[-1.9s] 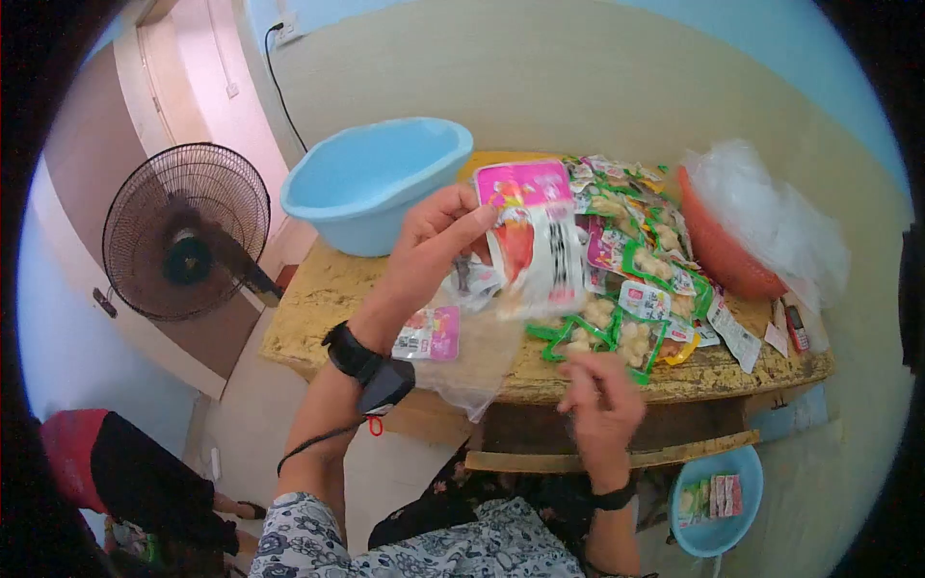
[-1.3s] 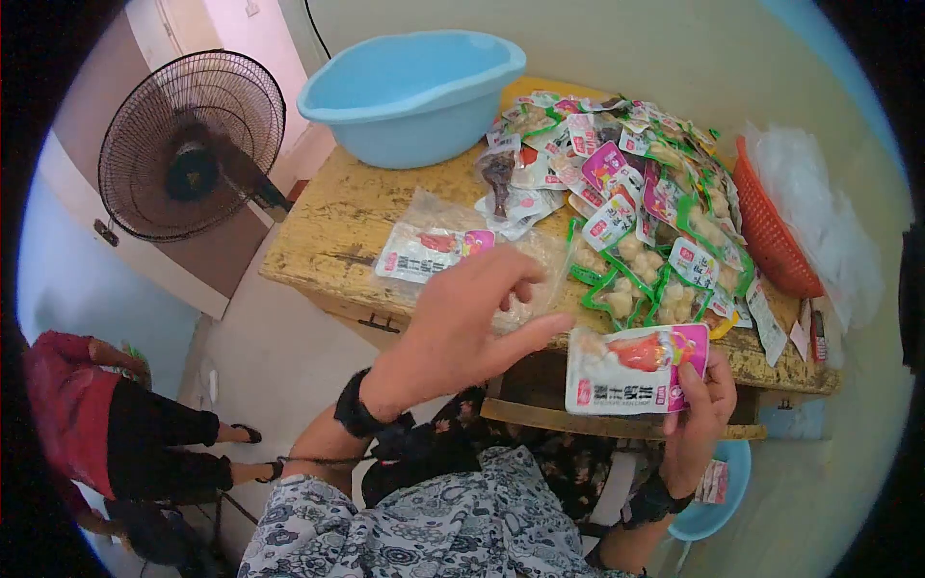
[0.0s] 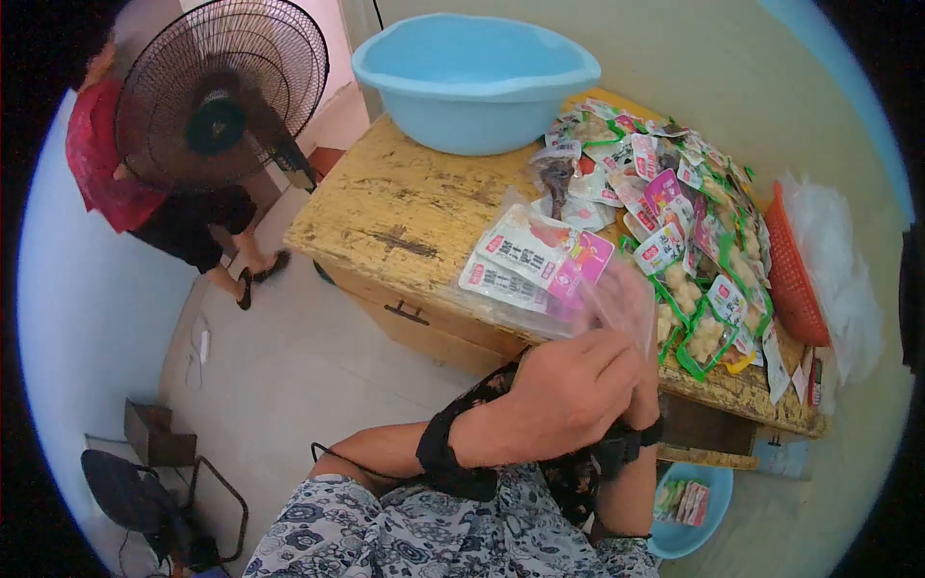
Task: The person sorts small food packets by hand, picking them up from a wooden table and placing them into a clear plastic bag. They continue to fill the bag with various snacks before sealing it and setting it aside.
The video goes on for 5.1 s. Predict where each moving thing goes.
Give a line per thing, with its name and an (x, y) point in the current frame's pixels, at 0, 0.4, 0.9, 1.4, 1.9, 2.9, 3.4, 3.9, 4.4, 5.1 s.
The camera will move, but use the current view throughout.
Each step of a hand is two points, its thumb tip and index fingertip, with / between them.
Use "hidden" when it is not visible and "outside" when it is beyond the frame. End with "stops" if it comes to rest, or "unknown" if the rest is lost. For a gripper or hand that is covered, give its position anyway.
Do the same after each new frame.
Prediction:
pink and white snack packet: (546, 253) (544, 246) (546, 241) (551, 238) (560, 249) (579, 272) stops
pink and white snack packet: hidden hidden hidden hidden hidden hidden (605, 197) (730, 381) (712, 384) (658, 356)
pink and white snack packet: (513, 286) (530, 291) (530, 284) (538, 283) (529, 306) (500, 299) stops
clear zip bag: (552, 275) (560, 272) (557, 271) (563, 270) (571, 281) (598, 301) (597, 306) (628, 291) (628, 291) (593, 304)
left hand: (627, 382)/(629, 364) (515, 301)/(511, 273) (507, 290)/(513, 262) (522, 273)/(515, 256) (546, 269)/(529, 239) (612, 206)/(592, 181) (588, 136)/(584, 132) (621, 363)/(656, 357) (597, 343)/(621, 307) (607, 354)/(615, 346)
right hand: (586, 293)/(594, 257) (578, 296)/(603, 267) (582, 316)/(589, 302) (600, 317)/(601, 291) (574, 323)/(579, 311) (591, 335)/(592, 321) (607, 336)/(609, 321) (745, 363)/(702, 320) (723, 403)/(748, 369) (672, 374)/(673, 359)

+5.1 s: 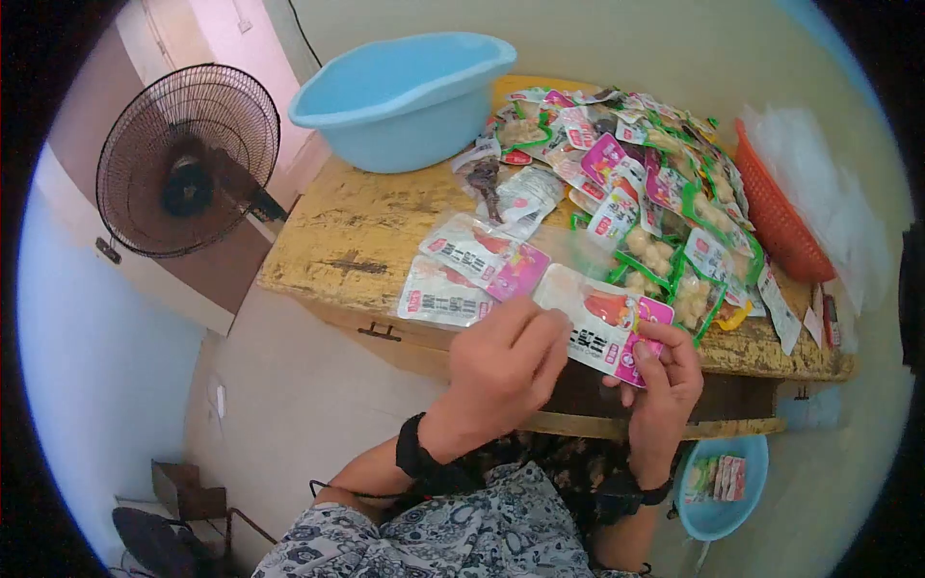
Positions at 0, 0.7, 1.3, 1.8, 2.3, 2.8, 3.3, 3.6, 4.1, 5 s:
pink and white snack packet: (604, 322) (483, 254) (458, 237) (464, 249) stops
pink and white snack packet: (528, 198) (528, 198) (528, 198) (548, 190) (520, 147) (556, 213) (636, 328) (664, 336) (611, 321) (477, 297)
clear zip bag: (499, 277) (451, 264) (494, 266) (541, 288) (543, 279) (527, 298) (527, 298) (527, 298) (502, 290) (463, 286)
left hand: (556, 333)/(560, 322) (549, 320)/(549, 301) (533, 256)/(523, 230) (558, 216)/(530, 179) (531, 158)/(510, 92) (514, 178)/(572, 140) (599, 367)/(588, 247) (569, 330)/(561, 279) (565, 330)/(570, 316) (561, 372)/(561, 320)
right hand: (645, 343)/(643, 326) (540, 303)/(547, 244) (563, 320)/(569, 303) (581, 335)/(581, 327) (575, 338)/(583, 328) (609, 334)/(600, 324) (673, 355)/(675, 332) (698, 365)/(698, 349) (655, 339)/(646, 333) (542, 305)/(536, 305)

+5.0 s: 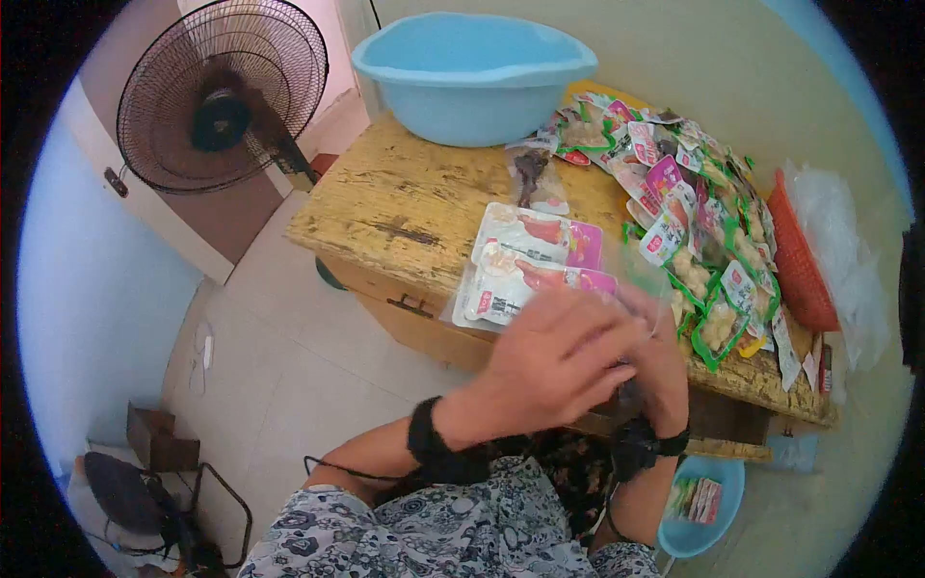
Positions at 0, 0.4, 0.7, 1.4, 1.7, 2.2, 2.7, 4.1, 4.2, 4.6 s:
pink and white snack packet: (539, 238) (539, 238) (546, 234) (547, 223) (579, 229) (550, 239) (527, 195) (506, 231) (510, 227) (527, 252)
pink and white snack packet: (538, 286) (541, 303) (544, 301) (568, 281) (587, 287) (547, 287) (605, 238) (591, 249) (592, 246) (611, 265)
clear zip bag: (556, 275) (561, 279) (566, 277) (581, 256) (600, 268) (564, 268) (594, 181) (565, 192) (567, 189) (582, 209)
left hand: (621, 371)/(637, 322) (522, 343)/(528, 269) (521, 346)/(554, 278) (548, 320)/(557, 258) (575, 280)/(575, 202) (600, 222)/(593, 209) (521, 115)/(529, 100) (500, 120)/(463, 105) (504, 117)/(464, 103) (498, 172)/(474, 98)
right hand: (603, 305)/(592, 304) (587, 296)/(597, 269) (591, 290)/(608, 258) (649, 315)/(651, 297) (634, 330)/(658, 314) (611, 319)/(640, 311) (697, 211)/(703, 201) (687, 159)/(669, 132) (666, 177)/(651, 163) (687, 180)/(669, 164)

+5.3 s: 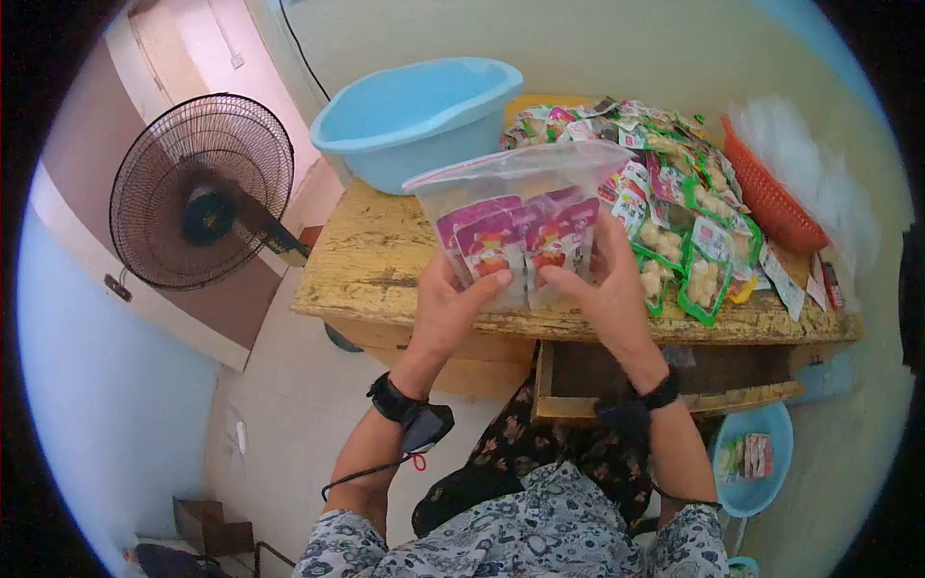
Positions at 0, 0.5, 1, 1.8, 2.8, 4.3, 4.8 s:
pink and white snack packet: (488, 256) (484, 246) (478, 254) (499, 279) hidden (495, 255) (497, 270)
pink and white snack packet: (561, 250) (551, 234) (564, 224) (573, 278) hidden (572, 257) (575, 260)
clear zip bag: (520, 220) (499, 188) (494, 191) (538, 240) (534, 243) (537, 206) (547, 220)
left hand: (507, 275)/(491, 240) (499, 291)/(491, 218) (520, 290)/(506, 234) (514, 319)/(523, 259) (506, 274)/(506, 227) (449, 139)/(457, 131) (616, 122)/(610, 104)
right hand: (550, 265)/(582, 208) (542, 258)/(568, 210) (557, 246)/(573, 194) (572, 310)/(568, 237) (571, 278)/(568, 227) (652, 132)/(636, 136) (650, 126)/(638, 125)

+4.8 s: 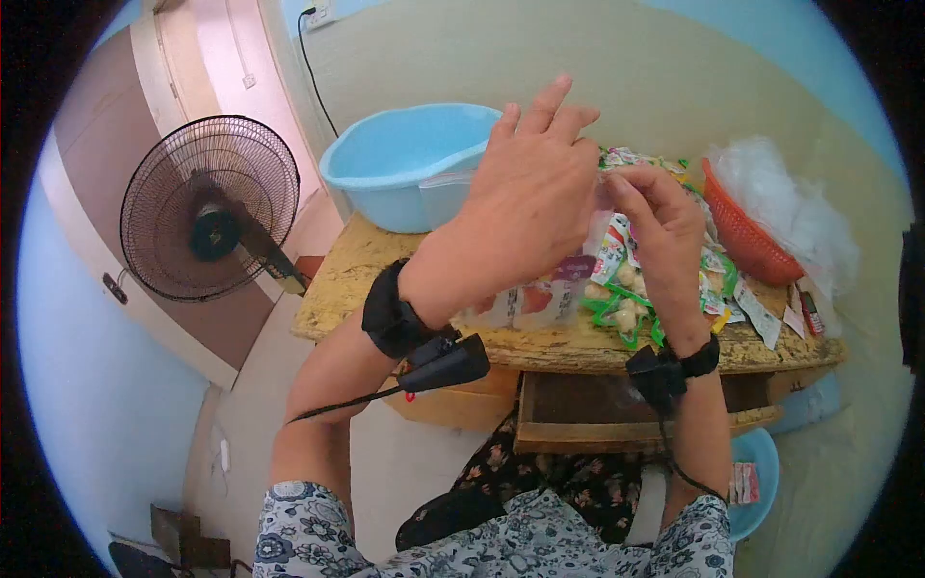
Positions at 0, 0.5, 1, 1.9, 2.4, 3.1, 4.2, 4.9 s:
pink and white snack packet: (484, 301) (493, 286) (488, 287) (490, 297) (490, 298) (487, 296) (758, 499) (713, 492)
pink and white snack packet: (549, 293) (559, 289) (551, 289) (559, 297) (561, 295) (546, 301) (740, 510) (689, 500)
clear zip bag: (528, 260) (534, 244) (520, 246) (525, 273) (523, 291) (515, 297) (749, 504) (700, 497)
left hand: (587, 178)/(584, 161) (484, 172)/(476, 162) (475, 177)/(467, 166) (467, 228)/(477, 219) (472, 288)/(473, 250) (493, 315)/(490, 296) (468, 289)/(464, 256) (439, 264)/(435, 249)
right hand: (617, 180)/(608, 179) (631, 182)/(625, 188) (534, 193)/(545, 164) (586, 241)/(590, 240) (580, 258)/(581, 248) (534, 286)/(538, 287) (760, 516)/(753, 513) (701, 510)/(701, 516)

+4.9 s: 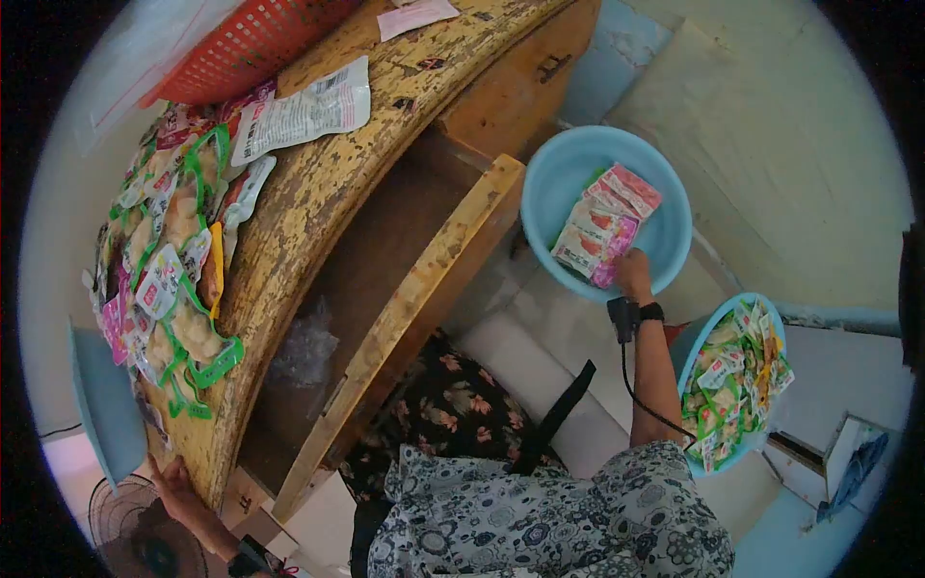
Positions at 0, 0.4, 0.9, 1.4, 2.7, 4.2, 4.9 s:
clear zip bag: hidden hidden hidden hidden hidden (196, 526) (200, 495)
left hand: (157, 473)/(152, 454) (178, 464)/(149, 451) (159, 479)/(166, 456) (160, 487)/(152, 465) (67, 164)/(77, 130) (176, 535)/(176, 523) (199, 523)/(180, 493)
right hand: (611, 255)/(618, 257) (624, 254)/(638, 240) (577, 237)/(571, 216) (287, 380)/(264, 372) (294, 405)/(265, 405) (183, 474)/(136, 423) (183, 448)/(173, 430)

